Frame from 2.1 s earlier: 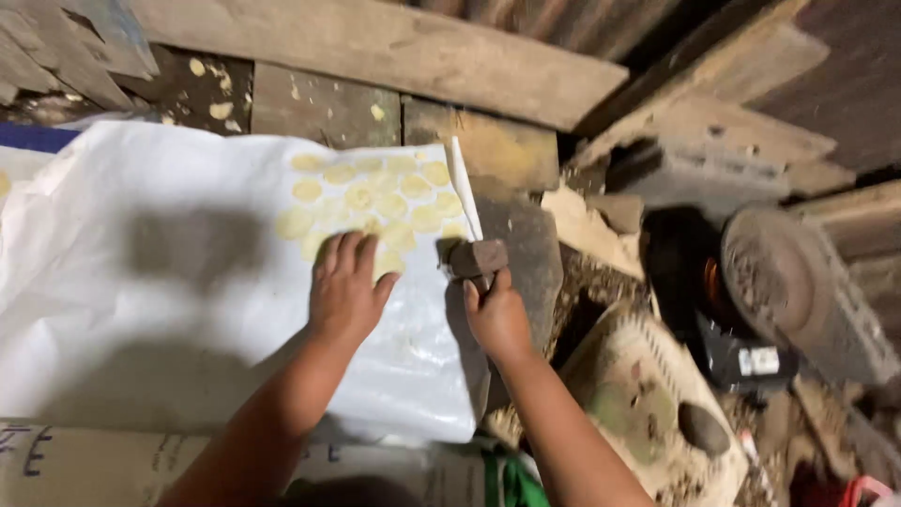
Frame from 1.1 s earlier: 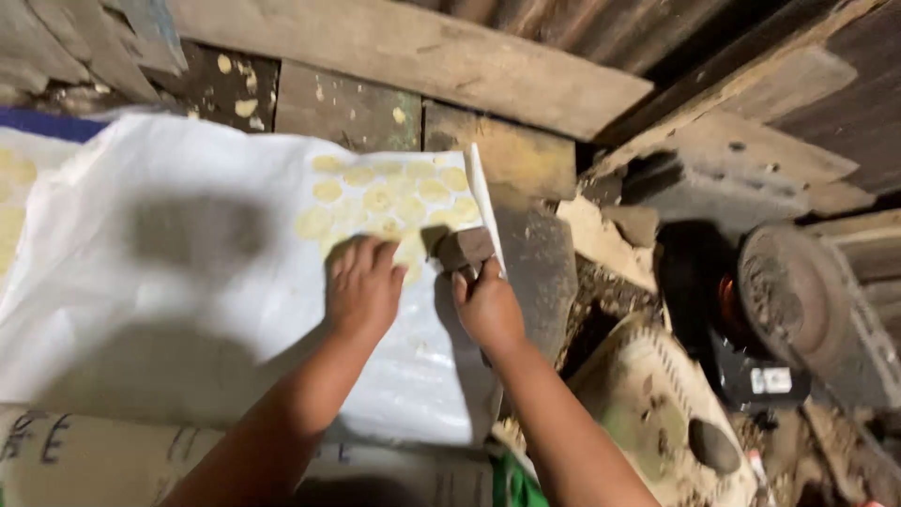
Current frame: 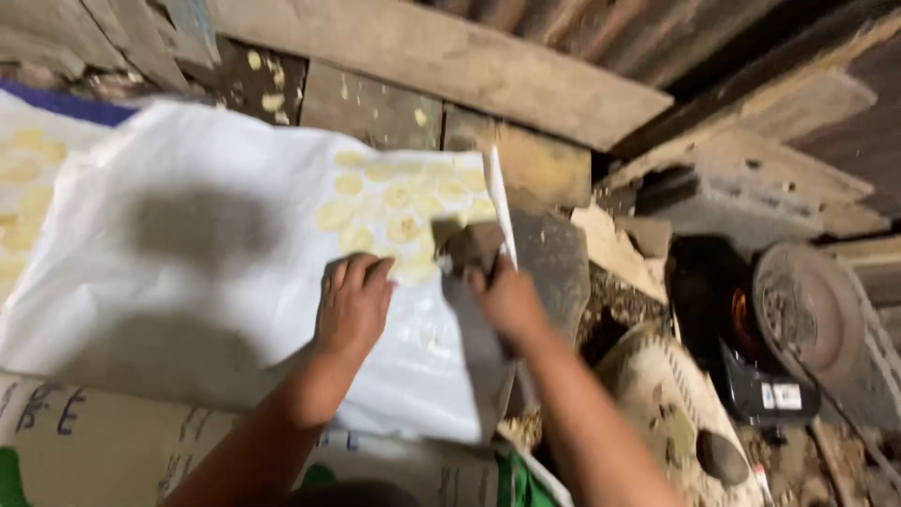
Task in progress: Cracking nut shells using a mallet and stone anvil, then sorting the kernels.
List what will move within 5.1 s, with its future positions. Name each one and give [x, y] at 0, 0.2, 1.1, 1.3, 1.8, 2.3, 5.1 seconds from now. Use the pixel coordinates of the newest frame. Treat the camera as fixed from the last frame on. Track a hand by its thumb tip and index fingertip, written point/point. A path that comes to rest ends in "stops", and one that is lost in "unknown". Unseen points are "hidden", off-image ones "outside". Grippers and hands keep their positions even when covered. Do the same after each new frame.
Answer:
metal mallet with brown handle: [481, 258] [494, 262] [488, 279] [471, 299] [454, 310] [471, 305] [506, 311]
long-handled wire strainer: [791, 348] [791, 348] [791, 348] [791, 348] [791, 348] [791, 348] [830, 383]
left hand: [396, 284]/[393, 261] [393, 285]/[404, 271] [401, 325]/[402, 313] [402, 315]/[409, 301] [403, 288]/[403, 269] [389, 284]/[391, 271] unknown
right hand: [474, 277]/[494, 270] [475, 278]/[502, 278] [466, 299]/[497, 292] [455, 315]/[483, 313] [456, 324]/[472, 326] [456, 319]/[482, 316] outside/[878, 423]

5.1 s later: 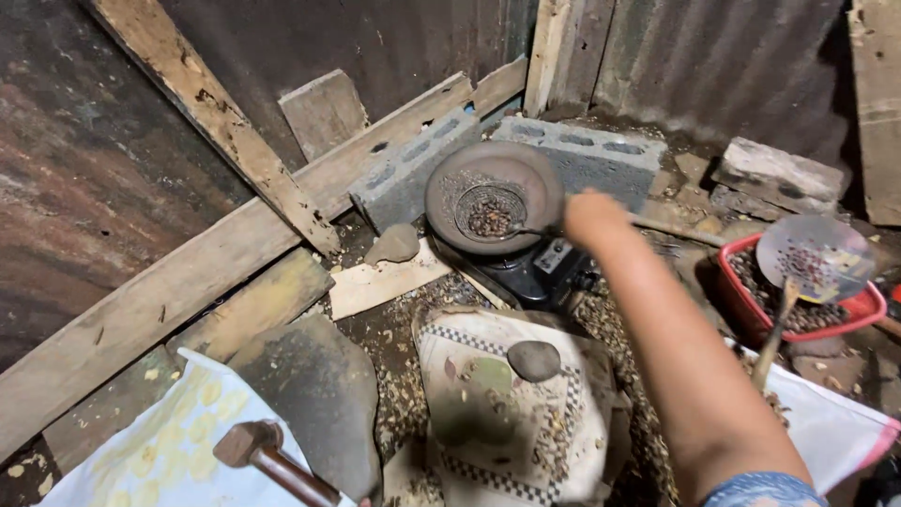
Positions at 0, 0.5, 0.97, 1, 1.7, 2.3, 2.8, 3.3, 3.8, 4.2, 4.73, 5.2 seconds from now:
round grey stone: [534, 361] [534, 361] [534, 361] [534, 361] [527, 355] [528, 384] [518, 392] [509, 380] [509, 379] [510, 368] [511, 376] [508, 367]
handful of roasted nuts: [490, 220] [491, 212] [492, 205] [492, 203] hidden hidden hidden hidden hidden [485, 404] stops
right hand: [577, 209]/[578, 216] [466, 210]/[484, 197] [490, 189]/[485, 193] [494, 185]/[485, 189] [536, 386]/[525, 356] [526, 400]/[523, 366] [516, 411]/[514, 381] [507, 394]/[504, 365] [506, 393]/[502, 361] [506, 381]/[509, 354] [512, 394]/[504, 362] [505, 379]/[503, 352]

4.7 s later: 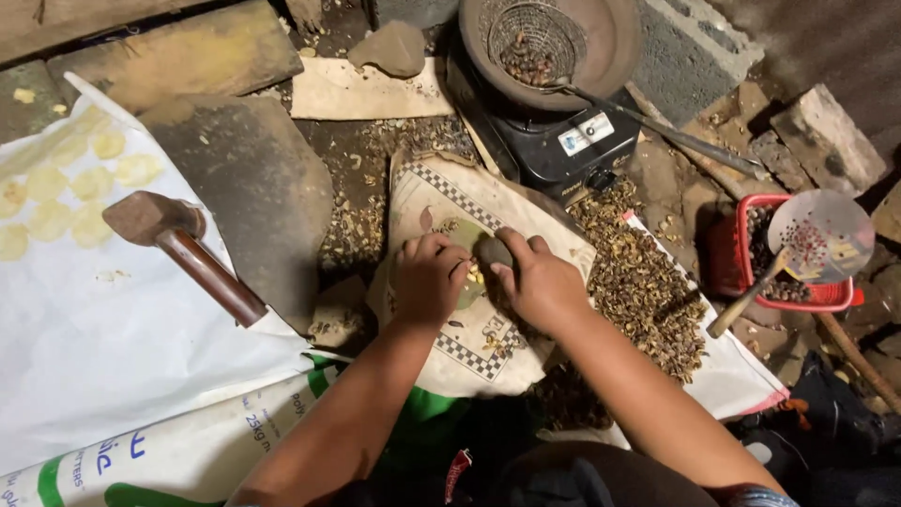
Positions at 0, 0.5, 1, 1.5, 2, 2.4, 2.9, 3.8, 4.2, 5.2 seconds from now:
round grey stone: [496, 253] [490, 243] [468, 247] [477, 247] [489, 250] [492, 258] [480, 254] [472, 246] [481, 244] [471, 243]
left hand: [466, 266]/[462, 256] [456, 262]/[451, 245] [452, 268]/[444, 245] [445, 263]/[440, 254] [475, 273]/[465, 248] [445, 263]/[442, 253] [461, 271]/[456, 250] [453, 268]/[443, 246] [436, 263]/[435, 253] [442, 265]/[429, 244]
right hand: [497, 272]/[499, 236] [490, 254]/[495, 226] [469, 264]/[471, 232] [481, 272]/[487, 242] [495, 267]/[498, 230] [492, 276]/[500, 247] [483, 271]/[486, 233] [473, 263]/[477, 226] [480, 257]/[485, 228] [472, 259]/[476, 226]

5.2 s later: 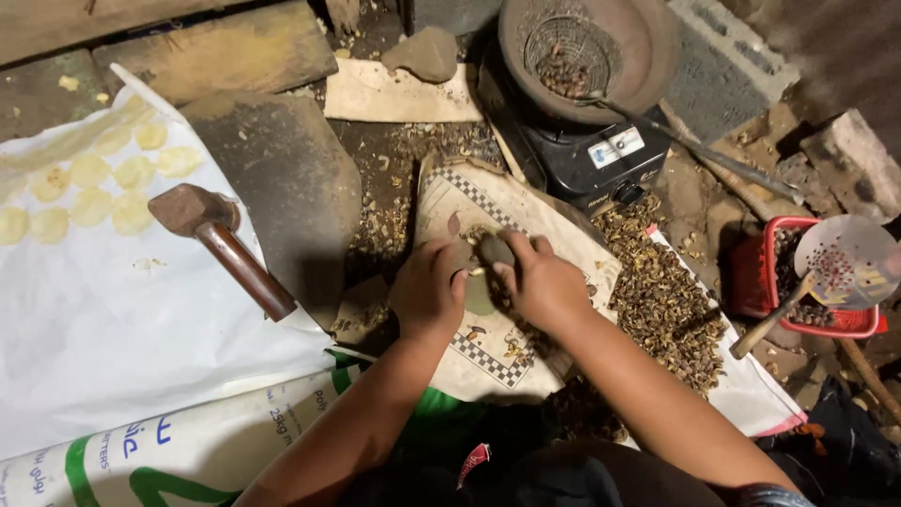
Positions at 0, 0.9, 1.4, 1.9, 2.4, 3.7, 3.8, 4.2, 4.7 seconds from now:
round grey stone: [498, 252] [506, 256] [496, 253] [507, 252] [560, 253] stops
left hand: [469, 272]/[457, 251] [453, 266]/[453, 256] [485, 283]/[475, 237] [485, 286]/[480, 245] [482, 371]/[482, 319] [506, 401]/[512, 383] [490, 350]/[494, 355] [484, 298]/[488, 288] [468, 299]/[470, 314]
right hand: [500, 269]/[505, 236] [508, 273]/[514, 238] [503, 274]/[498, 243] [513, 278]/[511, 250] [518, 304]/[523, 302] [539, 302]/[538, 296] [530, 298]/[527, 295] [509, 293]/[510, 290] [528, 308]/[523, 304]

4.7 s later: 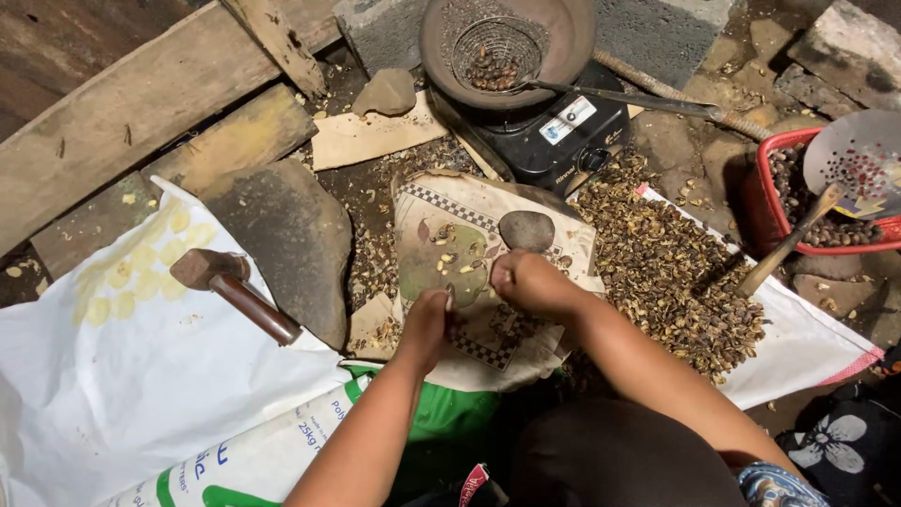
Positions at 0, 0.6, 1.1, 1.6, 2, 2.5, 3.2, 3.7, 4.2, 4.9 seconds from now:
metal mallet with brown handle: [227, 287] [227, 287] [227, 287] [227, 287] [227, 287] [227, 287] [220, 274] [157, 318] [114, 316] [40, 316]
handful of roasted nuts: [453, 262] [438, 341] [424, 319] [411, 302] [395, 316] [439, 308] hidden hidden hidden hidden
left hand: [446, 293]/[451, 307] [441, 303]/[452, 309] [411, 293]/[428, 277] [403, 284]/[407, 290] [395, 293]/[395, 301] [436, 277]/[445, 279] [128, 336]/[132, 330] [149, 332]/[142, 332] [122, 351]/[104, 346] [144, 339]/[146, 338]
right hand: [500, 290]/[498, 287] [465, 271]/[467, 270] [450, 256]/[452, 258] [508, 299]/[513, 288] [435, 268]/[442, 264] [463, 265]/[464, 262] [241, 296]/[269, 267] [180, 325]/[209, 301] [144, 320]/[167, 302] [74, 327]/[102, 316]

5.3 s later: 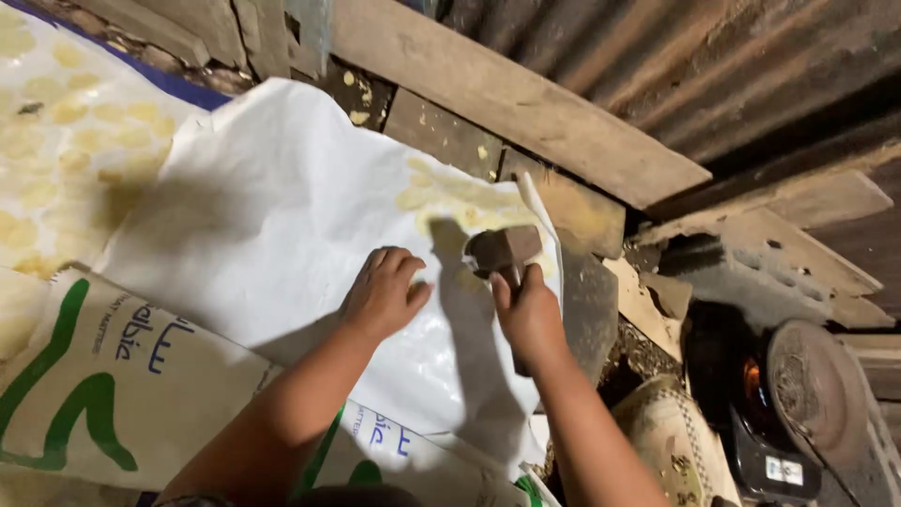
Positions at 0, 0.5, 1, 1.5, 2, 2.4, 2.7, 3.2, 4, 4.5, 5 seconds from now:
metal mallet with brown handle: [507, 266] [485, 272] [453, 264] [462, 261] [449, 274] [459, 261] [444, 258] [427, 230] [423, 235] [439, 236] [413, 266]
left hand: [423, 273]/[421, 264] [416, 265]/[415, 261] [402, 272]/[400, 263] [410, 272]/[408, 269] [397, 260]/[390, 261] [382, 269]/[382, 261] [384, 258]/[385, 253] [378, 248]/[378, 240] [378, 272]/[370, 252] [391, 277]/[390, 275] [363, 287]/[363, 274]
right hand: [490, 275]/[515, 279] [477, 279]/[498, 279] [452, 279]/[467, 287] [457, 276]/[478, 281] [445, 288]/[469, 289] [454, 274]/[477, 278] [440, 270]/[463, 270] [434, 237]/[450, 236] [421, 256]/[444, 255] [433, 249]/[452, 258] [410, 291]/[434, 286]

